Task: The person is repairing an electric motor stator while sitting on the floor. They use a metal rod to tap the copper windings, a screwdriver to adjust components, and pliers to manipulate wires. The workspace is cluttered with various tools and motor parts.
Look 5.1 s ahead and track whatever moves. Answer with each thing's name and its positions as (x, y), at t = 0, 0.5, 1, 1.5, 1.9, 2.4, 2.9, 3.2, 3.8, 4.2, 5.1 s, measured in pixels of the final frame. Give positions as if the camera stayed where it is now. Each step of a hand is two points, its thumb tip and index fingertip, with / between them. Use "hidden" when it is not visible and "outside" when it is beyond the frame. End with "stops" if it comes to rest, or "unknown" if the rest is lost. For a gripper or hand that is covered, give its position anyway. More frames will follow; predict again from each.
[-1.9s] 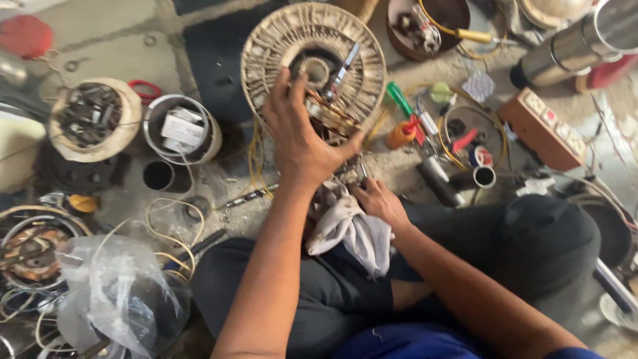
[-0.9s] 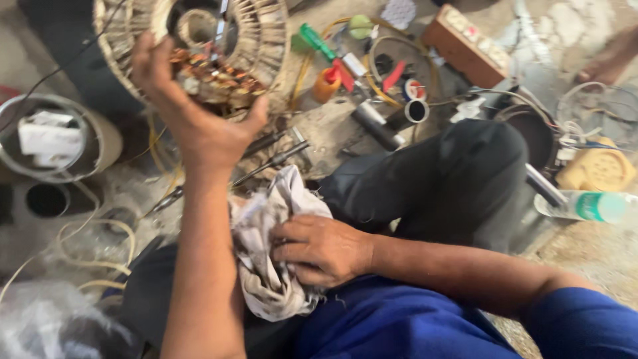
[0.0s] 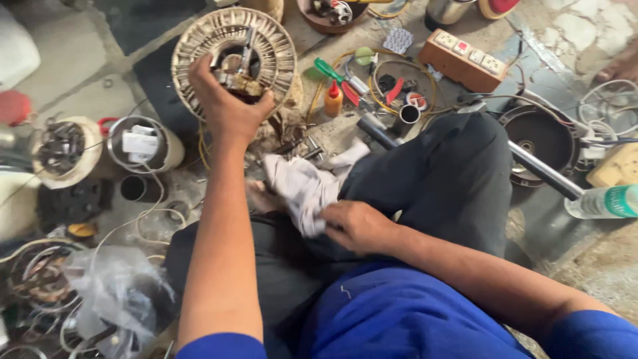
copper-wound motor stator with shaft: (240, 82) (239, 81) (237, 83) (234, 85) (232, 87) (237, 106) (244, 115) (226, 113) (219, 98) (195, 106) (180, 105)
dirty white cloth rag: (304, 189) (314, 215) (373, 117) (357, 123) (357, 123) (357, 123) (303, 205) (248, 206) stops
right hand: (329, 234)/(320, 221) (339, 177)/(329, 135) (373, 127)/(375, 95) (337, 181)/(323, 172) (312, 200)/(317, 191) (309, 174)/(321, 169) (322, 243)/(321, 234) (325, 326)/(294, 312) (381, 255)/(372, 248) (370, 252)/(363, 239) (367, 126)/(382, 73)

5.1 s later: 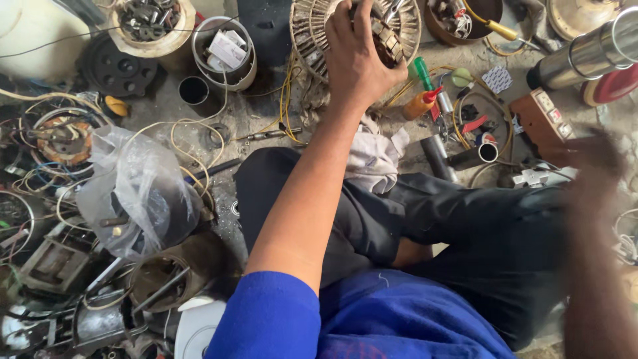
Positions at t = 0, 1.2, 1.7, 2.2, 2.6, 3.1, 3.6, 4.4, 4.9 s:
copper-wound motor stator with shaft: (385, 40) (362, 11) (343, 41) (346, 49) (353, 59) (361, 68) stops
green-handled long-nose pliers: hidden hidden (378, 128) (388, 197) (415, 190) (452, 95) (457, 8) outside outside
left hand: (400, 60)/outside (387, 36)/outside (363, 71)/outside (362, 78)/(338, 0) (368, 91)/(359, 16) (373, 93)/(372, 26) (373, 95)/(371, 19) (375, 99)/(374, 20) (374, 101)/(376, 20)
right hand: (544, 149)/(603, 110) (387, 123)/(386, 115) (380, 136)/(377, 133) (387, 198)/(368, 191) (405, 204)/(392, 202) (476, 135)/(466, 136) (519, 52)/(492, 30) (514, 31)/(490, 9) (502, 16)/(487, 8)

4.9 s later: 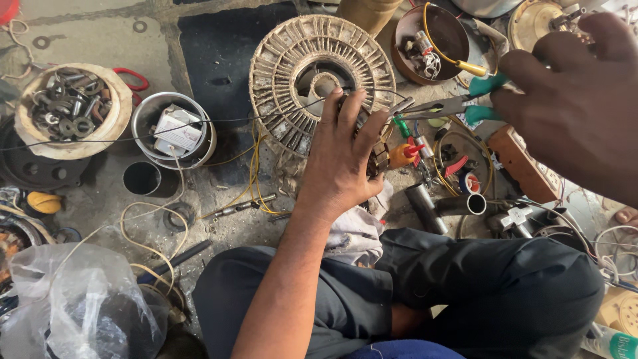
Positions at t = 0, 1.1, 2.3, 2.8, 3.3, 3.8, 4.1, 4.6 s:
copper-wound motor stator with shaft: (372, 150) (362, 151) (321, 124) (328, 108) (345, 118) (345, 117) (341, 117) (339, 117)
green-handled long-nose pliers: (469, 102) (496, 109) (400, 251) stops
left hand: (380, 178)/(385, 110) (377, 174)/(372, 114) (338, 162)/(299, 92) (331, 113)/(319, 90) (338, 112)/(337, 102) (337, 117)/(332, 113) (301, 117)/(303, 95) (291, 121)/(295, 97)
right hand: (528, 109)/(508, 95) (552, 119)/(533, 121) (338, 97)/(339, 81) (339, 87)/(357, 79) (365, 97)/(362, 89) (369, 87)/(367, 76) (366, 89)/(366, 77) (363, 90)/(366, 79)

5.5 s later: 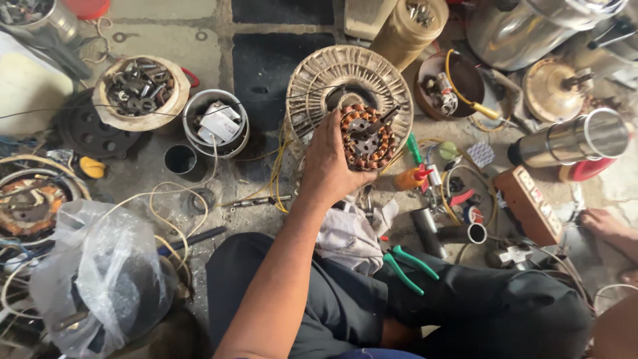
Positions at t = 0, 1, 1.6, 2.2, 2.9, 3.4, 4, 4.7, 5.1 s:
left hand: (374, 176)/(334, 109) (349, 187)/(326, 111) (348, 189)/(331, 113) (370, 158)/(362, 116) (356, 139)/(359, 121) (318, 140)/(319, 133) (329, 133)/(328, 127) (349, 141)/(342, 133) (353, 141)/(348, 135)

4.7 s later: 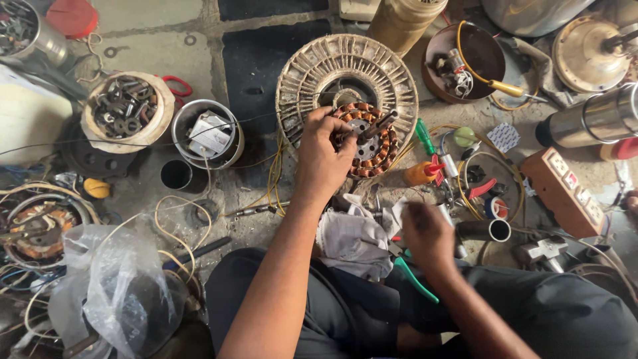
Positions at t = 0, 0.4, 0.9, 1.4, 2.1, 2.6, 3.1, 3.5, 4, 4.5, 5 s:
left hand: (353, 136)/(344, 128) (356, 136)/(350, 129) (377, 166)/(361, 133) (376, 166)/(360, 126) (379, 162)/(359, 131) (369, 144)/(360, 131) (381, 165)/(361, 137) (387, 183)/(365, 141) (387, 177)/(363, 131) (393, 175)/(358, 129) (386, 171)/(346, 118)
right hand: (402, 211)/(404, 204) (404, 124)/(406, 112) (412, 119)/(419, 107) (423, 122)/(426, 115) (412, 135)/(416, 126) (418, 130)/(423, 124) (420, 124)/(416, 129) (420, 128)/(418, 126) (408, 143)/(417, 119) (424, 117)/(425, 117) (416, 112)/(414, 115)

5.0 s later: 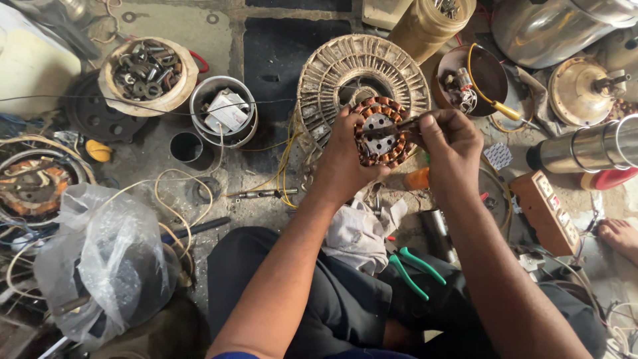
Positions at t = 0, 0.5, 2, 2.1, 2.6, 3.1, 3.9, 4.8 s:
copper-wound motor stator with shaft: (380, 133) (374, 127) (344, 119) (345, 120) (340, 125) (337, 125) (349, 130) (341, 124)
red-handled wire cutter: (452, 197) (452, 197) (452, 197) (452, 197) (452, 197) (452, 197) (452, 197) (470, 174)
left hand: (389, 171)/(360, 115) (384, 152)/(354, 98) (329, 160)/(326, 119) (329, 159)/(326, 120) (331, 160)/(324, 124) (330, 163)/(324, 130) (351, 167)/(314, 112) (344, 165)/(303, 105)
right hand: (427, 118)/(424, 121) (408, 229)/(407, 223) (358, 208)/(361, 203) (366, 182)/(373, 170) (352, 113)/(357, 99) (352, 114)/(355, 101) (362, 229)/(368, 215) (420, 202)/(418, 190)

